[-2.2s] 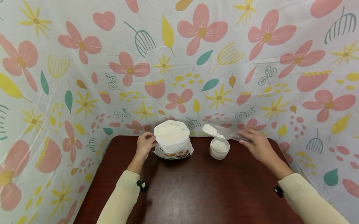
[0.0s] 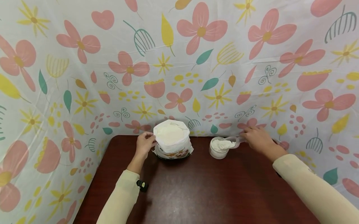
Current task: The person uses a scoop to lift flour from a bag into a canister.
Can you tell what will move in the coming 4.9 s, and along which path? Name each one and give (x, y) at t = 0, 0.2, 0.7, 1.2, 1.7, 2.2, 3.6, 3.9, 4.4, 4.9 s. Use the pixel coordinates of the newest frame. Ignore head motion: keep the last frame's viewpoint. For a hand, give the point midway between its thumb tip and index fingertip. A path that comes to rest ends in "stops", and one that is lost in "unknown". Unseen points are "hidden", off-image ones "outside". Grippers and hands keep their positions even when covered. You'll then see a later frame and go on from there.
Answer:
clear plastic scoop: (233, 142) (233, 141) (232, 140) (232, 138) (233, 137) (232, 135) (234, 141) (238, 145) (243, 149) (242, 151)
right hand: (249, 139) (250, 137) (248, 135) (249, 131) (250, 130) (249, 129) (254, 147) (257, 154) (259, 159) (256, 162)

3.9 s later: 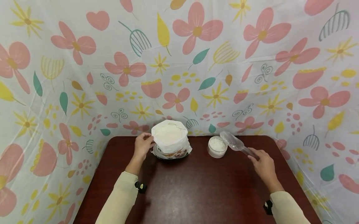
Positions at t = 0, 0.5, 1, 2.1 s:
right hand: (255, 152) (257, 157) (254, 160) (253, 161)

